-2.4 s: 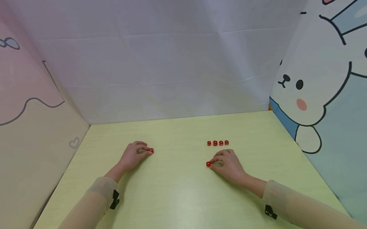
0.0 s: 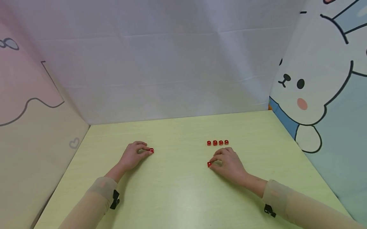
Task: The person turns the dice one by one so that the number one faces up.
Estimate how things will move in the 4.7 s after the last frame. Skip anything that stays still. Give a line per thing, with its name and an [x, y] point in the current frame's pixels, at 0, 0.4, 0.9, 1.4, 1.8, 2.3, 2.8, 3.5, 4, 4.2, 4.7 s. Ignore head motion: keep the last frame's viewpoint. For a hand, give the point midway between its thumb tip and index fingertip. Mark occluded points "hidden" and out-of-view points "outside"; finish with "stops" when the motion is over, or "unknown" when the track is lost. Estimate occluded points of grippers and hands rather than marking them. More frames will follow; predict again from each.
red die: [209, 164] [212, 163] [219, 159] [229, 154] [234, 147] [234, 143] stops
right hand: [210, 165] [213, 164] [219, 161] [229, 155] [234, 149] [235, 143] stops

